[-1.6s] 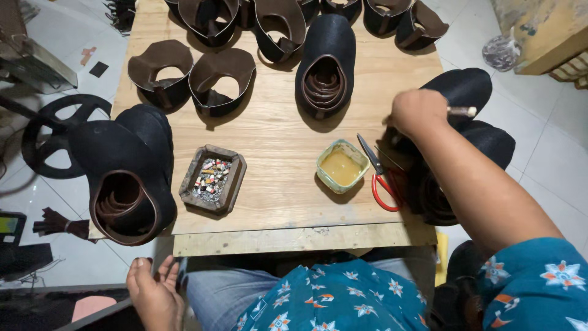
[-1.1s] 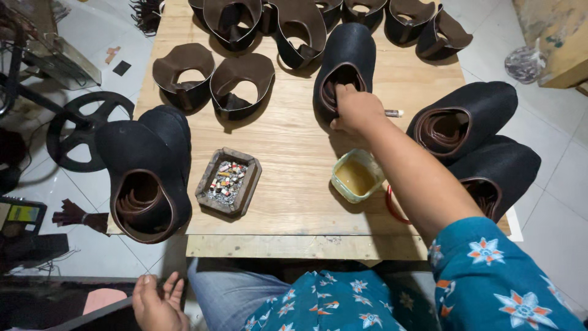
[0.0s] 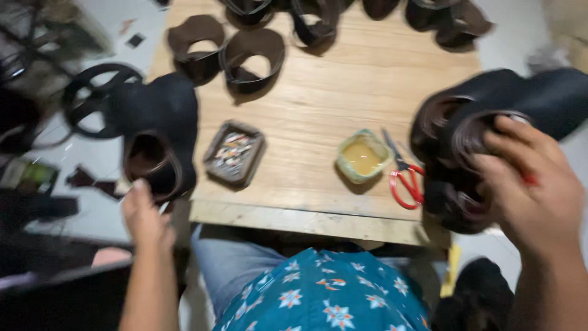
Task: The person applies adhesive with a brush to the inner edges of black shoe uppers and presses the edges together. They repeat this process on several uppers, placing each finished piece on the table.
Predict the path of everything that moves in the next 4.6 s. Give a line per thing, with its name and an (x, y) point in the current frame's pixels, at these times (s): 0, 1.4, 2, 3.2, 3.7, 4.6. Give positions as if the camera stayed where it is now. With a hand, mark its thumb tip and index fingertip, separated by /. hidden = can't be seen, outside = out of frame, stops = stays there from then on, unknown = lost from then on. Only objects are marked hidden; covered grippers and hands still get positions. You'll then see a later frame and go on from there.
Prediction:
red-handled glue brush: (527, 175) (289, 189) (265, 172) (269, 141) (230, 160) (237, 153)
stack of nested black shoe uppers: (516, 118) (416, 125) stops
black shoe upper with brown lining: (153, 147) (258, 203) (247, 195) (251, 193) stops
left hand: (137, 179)/(141, 179) (170, 203)/(169, 201) (252, 182)/(244, 181) (229, 174)/(228, 162) (229, 171)/(228, 155) (231, 169)/(231, 157)
right hand: (484, 161)/(497, 142) (277, 188)/(281, 189) (252, 175)/(255, 178) (267, 143)/(268, 137) (229, 163)/(231, 157) (237, 153)/(238, 150)

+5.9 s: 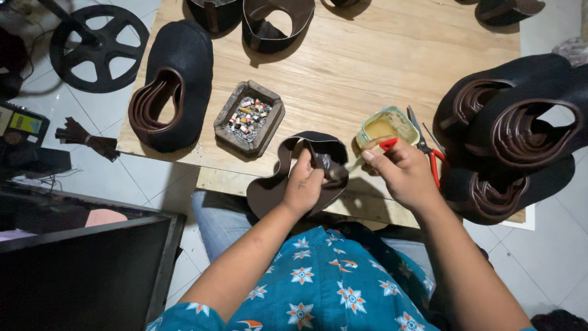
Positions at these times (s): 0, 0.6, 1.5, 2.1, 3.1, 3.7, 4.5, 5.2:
red-handled glue brush: (366, 156) (351, 147) (365, 127) (362, 132) (339, 116) (365, 126) (450, 128) (423, 135)
black shoe upper with brown lining: (298, 177) (303, 164) (306, 158) (302, 154) (301, 148) (297, 149) (325, 142) (347, 122)
left hand: (323, 168)/(327, 155) (330, 156)/(333, 140) (334, 146)/(323, 125) (322, 145)/(319, 124) (326, 142)/(325, 118) (320, 150)/(317, 123) (352, 157)/(361, 123) (372, 142)/(382, 114)
right hand: (366, 157)/(362, 153) (351, 152)/(349, 144) (366, 133)/(367, 126) (361, 126)/(361, 126) (341, 123)/(340, 115) (359, 126)/(363, 120) (442, 133)/(453, 124) (424, 140)/(427, 131)

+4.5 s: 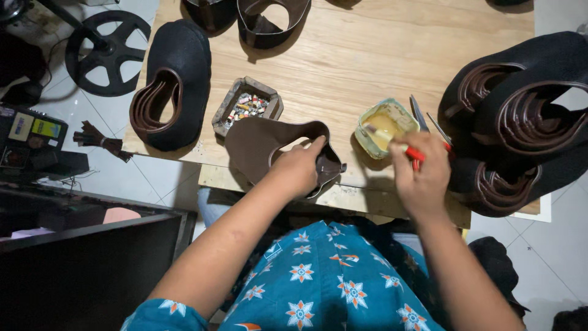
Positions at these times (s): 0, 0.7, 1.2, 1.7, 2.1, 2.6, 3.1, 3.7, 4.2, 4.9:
red-handled glue brush: (397, 145) (374, 151) (363, 141) (352, 137) (360, 147) (371, 145) (368, 132) (426, 87) (354, 119) (351, 122)
black shoe upper with brown lining: (283, 156) (309, 134) (306, 120) (299, 119) (303, 124) (311, 126) (308, 120) (299, 112) stops
left hand: (310, 171)/(320, 135) (334, 155)/(346, 125) (331, 137)/(343, 125) (324, 134)/(329, 132) (335, 136)/(340, 127) (340, 134)/(350, 106) (339, 129)/(332, 134) (331, 123)/(341, 94) (335, 119)/(347, 95) (334, 127)/(328, 127)
right hand: (390, 151)/(399, 142) (375, 157)/(377, 147) (361, 148)/(361, 136) (349, 146)/(349, 132) (360, 154)/(359, 148) (368, 151)/(368, 144) (364, 137)/(366, 129) (419, 85)/(424, 83) (364, 145)/(348, 127) (364, 149)/(352, 128)

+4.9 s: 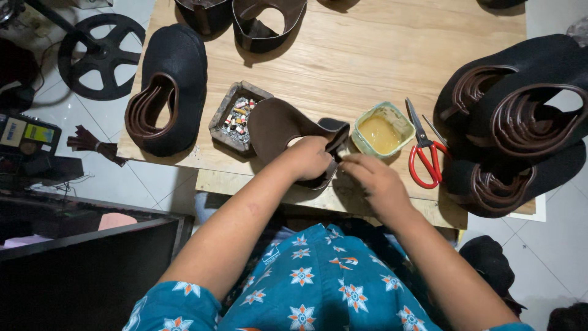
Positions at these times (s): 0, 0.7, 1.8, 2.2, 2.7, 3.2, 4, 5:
red-handled glue brush: (344, 159) (358, 177) (361, 166) (353, 182) (349, 182) (354, 192) (360, 213) (485, 13)
black shoe upper with brown lining: (296, 141) (298, 141) (296, 159) (290, 162) (290, 164) (280, 172) (306, 202) (430, 10)
left hand: (328, 157)/(323, 156) (329, 157)/(321, 161) (325, 167)/(314, 179) (320, 171)/(312, 181) (319, 171)/(312, 179) (311, 169)/(317, 144) (326, 203)/(340, 177) (315, 156)/(317, 152)
right hand: (356, 185)/(344, 166) (356, 183)/(358, 171) (360, 161)/(362, 161) (352, 191)/(353, 180) (347, 191)/(346, 182) (352, 194)/(352, 188) (362, 218)/(355, 208) (460, 22)/(469, 13)

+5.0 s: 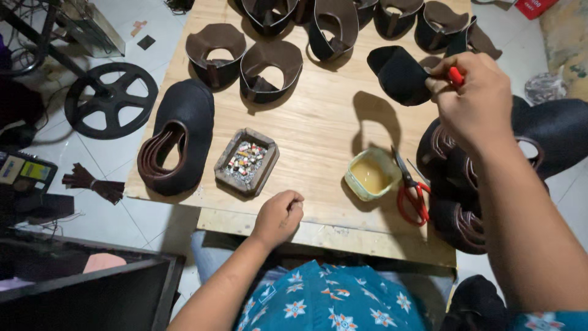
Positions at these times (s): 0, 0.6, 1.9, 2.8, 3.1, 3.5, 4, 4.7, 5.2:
red-handled glue brush: (456, 76) (432, 24) (439, 213) (379, 225) (401, 214) (373, 207) (365, 185) (389, 177) (378, 196)
black shoe upper with brown lining: (402, 75) (402, 3) (382, 85) stops
black shoe upper with brown lining: (177, 136) (177, 136) (215, 139) (298, 265) (329, 232) (305, 227) (313, 216) (308, 215) (306, 214)
left hand: (299, 205)/(301, 199) (309, 196)/(303, 192) (198, 165)/(183, 175) (312, 232)/(311, 231) (238, 223)/(236, 213) (347, 215)/(346, 210) (332, 206)/(330, 216) (322, 194)/(317, 190) (318, 196)/(316, 194)
right hand: (434, 83)/(441, 76) (420, 19)/(426, 13) (476, 203)/(438, 201) (358, 229)/(357, 228) (383, 212)/(383, 212) (359, 208)/(356, 211) (360, 188)/(361, 183) (382, 181)/(385, 172) (378, 202)/(376, 194)

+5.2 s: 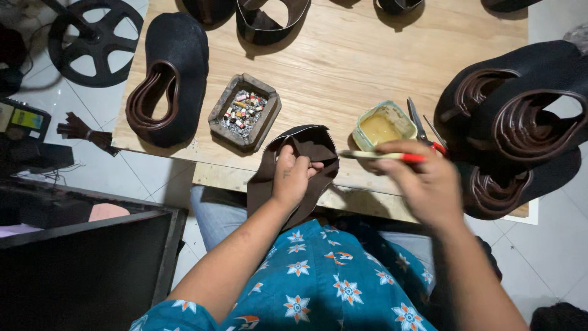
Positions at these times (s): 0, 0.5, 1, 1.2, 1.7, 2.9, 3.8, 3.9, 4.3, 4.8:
red-handled glue brush: (384, 156) (354, 142) (346, 153) (389, 128) (404, 142) (331, 142) (330, 154) (332, 153) (339, 159) (356, 161)
right hand: (384, 165)/(381, 154) (348, 146)/(348, 142) (347, 141)/(349, 146) (388, 123)/(388, 123) (407, 136)/(409, 131) (330, 143)/(331, 138) (330, 156)/(328, 152) (333, 156)/(331, 151) (343, 159)/(341, 155) (355, 160)/(355, 157)

